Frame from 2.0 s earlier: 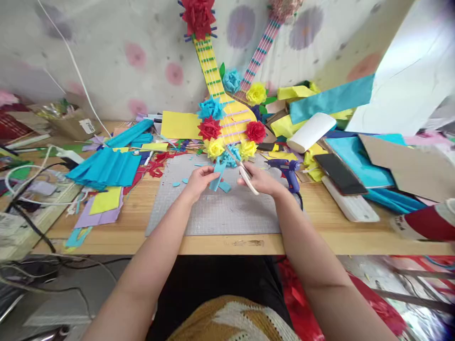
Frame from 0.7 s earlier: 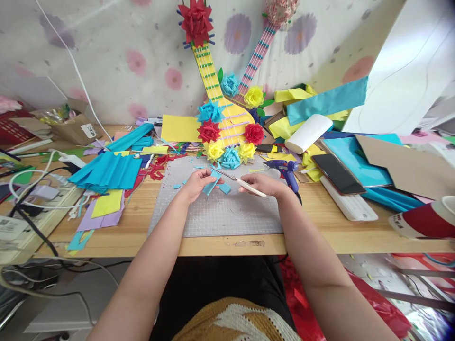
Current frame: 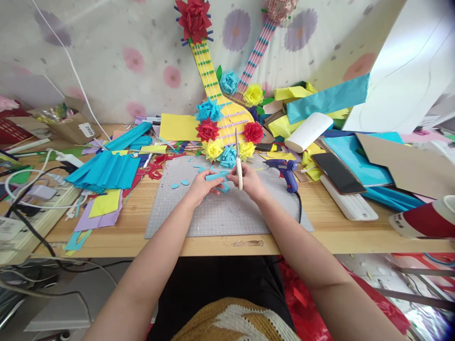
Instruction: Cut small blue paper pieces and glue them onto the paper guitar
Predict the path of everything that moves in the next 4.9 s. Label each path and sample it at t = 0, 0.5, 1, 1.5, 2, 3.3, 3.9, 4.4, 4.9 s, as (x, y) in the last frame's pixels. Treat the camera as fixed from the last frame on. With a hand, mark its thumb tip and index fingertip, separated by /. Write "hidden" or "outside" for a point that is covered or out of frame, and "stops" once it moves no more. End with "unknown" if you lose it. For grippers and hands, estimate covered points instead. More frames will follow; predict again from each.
white-handled scissors: (239, 167) (245, 162) (244, 163) (240, 171) (230, 183) (228, 182) (228, 183) (230, 182) (233, 184)
small blue paper strip: (216, 176) (218, 167) (217, 168) (203, 163) (201, 162) (202, 163) stops
left hand: (227, 179)/(219, 177) (226, 170)/(221, 171) (228, 173)/(223, 175) (212, 167)/(209, 168) (211, 166)/(208, 168) (213, 168)/(210, 169) (210, 165)/(208, 170) (212, 167)/(210, 170) (213, 172)/(210, 173)
right hand: (224, 177)/(234, 172) (226, 168)/(236, 170) (226, 169)/(237, 169) (225, 171)/(235, 172) (220, 192)/(230, 189) (220, 188)/(230, 190) (220, 191)/(232, 193) (225, 193)/(232, 193) (228, 193)/(236, 194)

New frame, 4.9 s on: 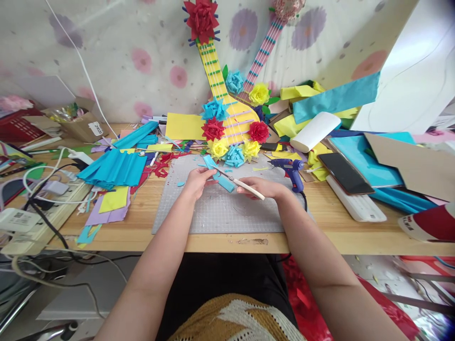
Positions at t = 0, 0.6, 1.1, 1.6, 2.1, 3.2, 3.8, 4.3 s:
white-handled scissors: (238, 183) (237, 183) (238, 183) (239, 183) (239, 183) (248, 169) (245, 165) (242, 170)
small blue paper strip: (210, 163) (213, 164) (215, 165) (215, 165) (216, 165) (214, 162) (232, 168) (232, 173)
left hand: (219, 170)/(215, 171) (221, 171)/(220, 171) (221, 173)/(220, 173) (221, 174)/(220, 174) (221, 175)/(221, 174) (220, 170)/(220, 171) (234, 181)/(236, 183) (239, 184)/(231, 183)
right hand: (233, 191)/(241, 193) (235, 192)/(240, 195) (234, 192)/(239, 193) (235, 193)/(241, 193) (235, 191)/(242, 193) (241, 177)/(249, 180) (233, 177)/(236, 173) (232, 180)/(241, 173)

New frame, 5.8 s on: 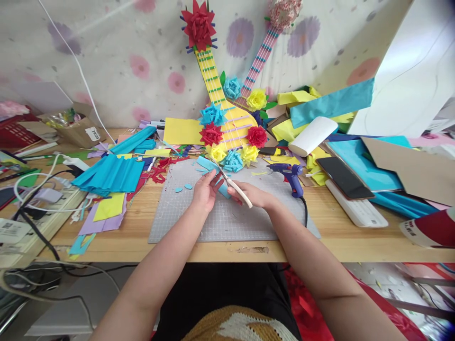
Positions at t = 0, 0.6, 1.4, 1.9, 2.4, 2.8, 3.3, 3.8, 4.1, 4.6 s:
white-handled scissors: (232, 184) (230, 185) (232, 185) (233, 185) (236, 186) (238, 185) (243, 185) stops
right hand: (225, 189)/(232, 195) (224, 192)/(232, 196) (227, 195)/(236, 196) (227, 197)/(235, 197) (232, 195)/(237, 197) (235, 194)/(242, 196) (240, 193)/(248, 194) stops

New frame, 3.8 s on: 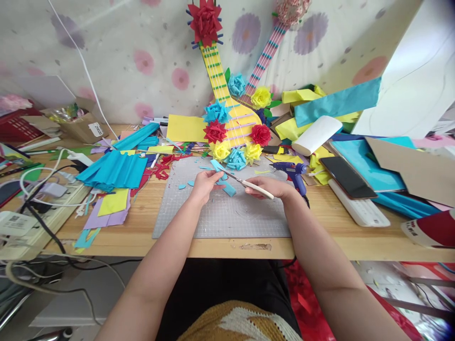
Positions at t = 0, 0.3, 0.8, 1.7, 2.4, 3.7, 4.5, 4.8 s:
small blue paper strip: (217, 167) (216, 166) (216, 167) (215, 173) (220, 174) (223, 174) stops
right hand: (243, 191)/(251, 193) (243, 191)/(251, 193) (243, 193)/(251, 194) (242, 192)/(250, 193) (235, 193)/(242, 186) (235, 194)/(238, 185) (233, 196)/(245, 188) (235, 192)/(246, 187)

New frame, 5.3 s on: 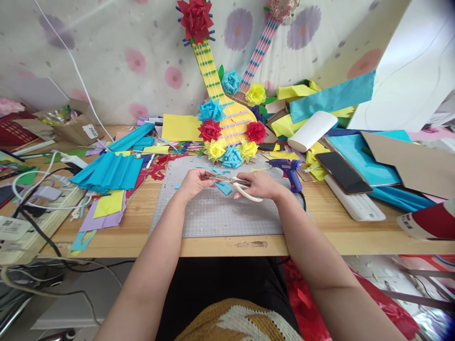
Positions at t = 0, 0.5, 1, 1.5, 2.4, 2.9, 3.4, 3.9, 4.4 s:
white-handled scissors: (238, 185) (239, 184) (235, 172) (244, 166) (237, 181) stops
left hand: (219, 182)/(217, 177) (220, 181)/(217, 179) (227, 187)/(224, 185) (229, 176)/(224, 177) (216, 169)/(213, 168) (216, 171)/(213, 168) stops
right hand: (232, 197)/(241, 187) (234, 193)/(246, 186) (223, 188)/(231, 178) (227, 172)/(237, 171) (229, 193)/(234, 183) (229, 192)/(239, 184) (229, 190)/(243, 185) stops

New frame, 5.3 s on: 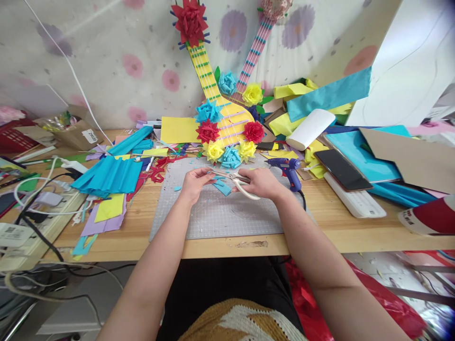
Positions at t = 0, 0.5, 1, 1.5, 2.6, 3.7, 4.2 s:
white-handled scissors: (238, 182) (236, 183) (234, 173) (243, 166) (235, 172) stops
left hand: (217, 174)/(213, 173) (215, 170)/(212, 171) (216, 171)/(213, 173) (227, 176)/(222, 178) (222, 174)/(219, 179) (223, 178)/(219, 179) (226, 184)/(220, 183)
right hand: (232, 188)/(244, 184) (227, 189)/(236, 184) (222, 179)/(232, 180) (224, 177)/(235, 173) (224, 189)/(231, 182) stops

